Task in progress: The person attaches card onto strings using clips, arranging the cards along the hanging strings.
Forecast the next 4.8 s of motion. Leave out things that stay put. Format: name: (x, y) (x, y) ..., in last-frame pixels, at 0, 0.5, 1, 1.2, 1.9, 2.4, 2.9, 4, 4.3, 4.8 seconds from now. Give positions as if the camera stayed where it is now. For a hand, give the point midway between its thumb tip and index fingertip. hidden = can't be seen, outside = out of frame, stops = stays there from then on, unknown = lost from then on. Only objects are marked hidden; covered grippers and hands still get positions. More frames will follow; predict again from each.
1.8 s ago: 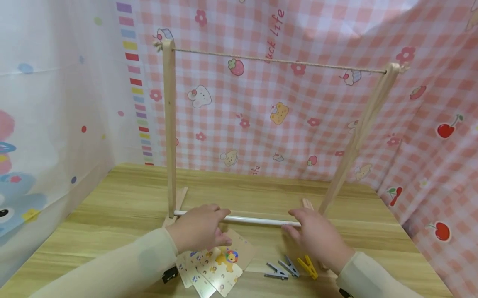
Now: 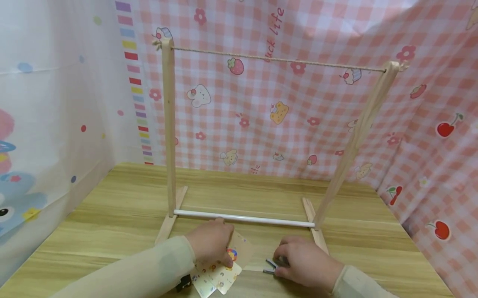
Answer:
tan lion card: (235, 257) (235, 256) (235, 256) (235, 256) (234, 254) (234, 249) (226, 247) (219, 219) (219, 211) (221, 197)
gray clothespin: (273, 269) (272, 266) (273, 264) (273, 263) (272, 256) (273, 253) (277, 245) (281, 226) (279, 218) (276, 204)
left hand: (232, 247) (232, 241) (233, 242) (233, 242) (232, 242) (232, 236) (229, 223) (223, 197) (221, 191) (218, 179)
right hand: (272, 265) (268, 264) (270, 263) (270, 261) (266, 251) (265, 249) (268, 241) (272, 224) (271, 217) (271, 204)

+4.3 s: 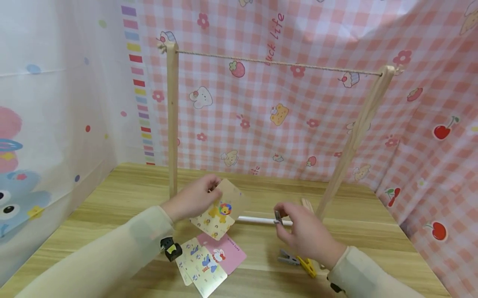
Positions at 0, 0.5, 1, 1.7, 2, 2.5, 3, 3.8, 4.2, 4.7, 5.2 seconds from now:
tan lion card: (220, 210) (222, 196) (222, 181) (222, 159) (221, 152) (221, 142) (222, 133) (223, 114) (224, 106) (222, 98) (221, 93)
gray clothespin: (279, 218) (275, 204) (272, 185) (267, 157) (264, 150) (260, 137) (257, 126) (249, 94) (244, 72) (235, 57) (229, 55)
left hand: (222, 190) (219, 179) (213, 167) (211, 145) (209, 139) (209, 129) (208, 122) (207, 106) (207, 96) (206, 89) (206, 84)
right hand: (271, 216) (271, 204) (268, 186) (264, 160) (262, 153) (258, 141) (256, 129) (250, 98) (244, 77) (234, 62) (227, 59)

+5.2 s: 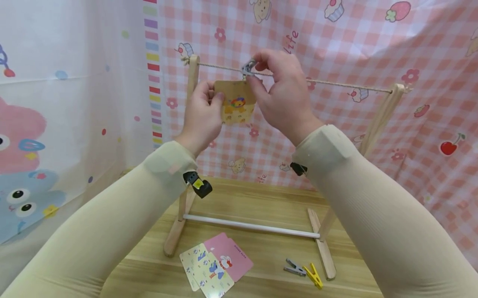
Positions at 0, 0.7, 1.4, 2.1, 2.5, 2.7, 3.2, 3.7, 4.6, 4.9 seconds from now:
gray clothespin: (249, 69) (247, 73) (248, 79) (247, 81) (248, 80) (247, 80) (247, 80) (247, 79) (246, 69) (246, 69)
right hand: (246, 72) (246, 77) (246, 84) (244, 87) (244, 87) (244, 87) (244, 84) (246, 79) (249, 79) (254, 87)

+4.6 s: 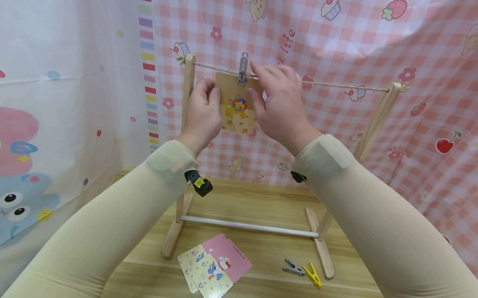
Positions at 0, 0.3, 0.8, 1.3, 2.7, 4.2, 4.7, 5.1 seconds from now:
pink and cream cartoon card: (220, 267) (220, 267) (220, 267) (220, 267) (220, 267) (229, 271) (229, 273) (225, 274)
left hand: (220, 89) (218, 90) (219, 106) (238, 170) (236, 248) (232, 262) (237, 257) (238, 250)
right hand: (246, 78) (251, 86) (272, 122) (279, 186) (289, 254) (292, 261) (288, 258) (285, 261)

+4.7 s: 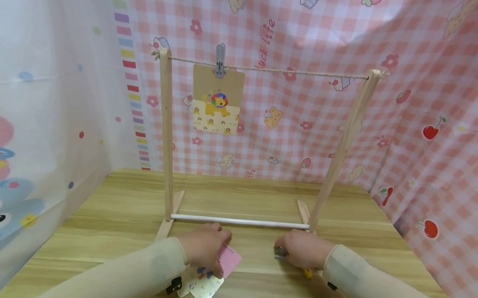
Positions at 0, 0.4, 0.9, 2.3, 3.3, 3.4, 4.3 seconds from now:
pink and cream cartoon card: (217, 270) (213, 271) (212, 271) (211, 270) (210, 263) (210, 262) (219, 245)
gray clothespin: (281, 252) (280, 253) (281, 253) (281, 254) (282, 251) (282, 251) (288, 234)
left hand: (227, 254) (228, 246) (225, 247) (221, 243) (220, 230) (220, 230) (227, 213)
right hand: (279, 252) (276, 255) (276, 255) (277, 255) (277, 251) (277, 250) (278, 230)

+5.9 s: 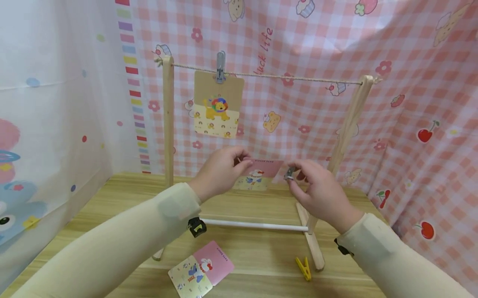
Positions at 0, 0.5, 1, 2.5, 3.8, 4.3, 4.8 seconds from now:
pink and cream cartoon card: (257, 175) (263, 161) (266, 143) (263, 105) (262, 100) stops
gray clothespin: (290, 174) (292, 158) (292, 139) (281, 79) (276, 82) (275, 86) (274, 88)
left hand: (251, 163) (255, 150) (258, 132) (252, 96) stops
right hand: (285, 174) (288, 159) (290, 139) (278, 83) (274, 82) (273, 87) (271, 90)

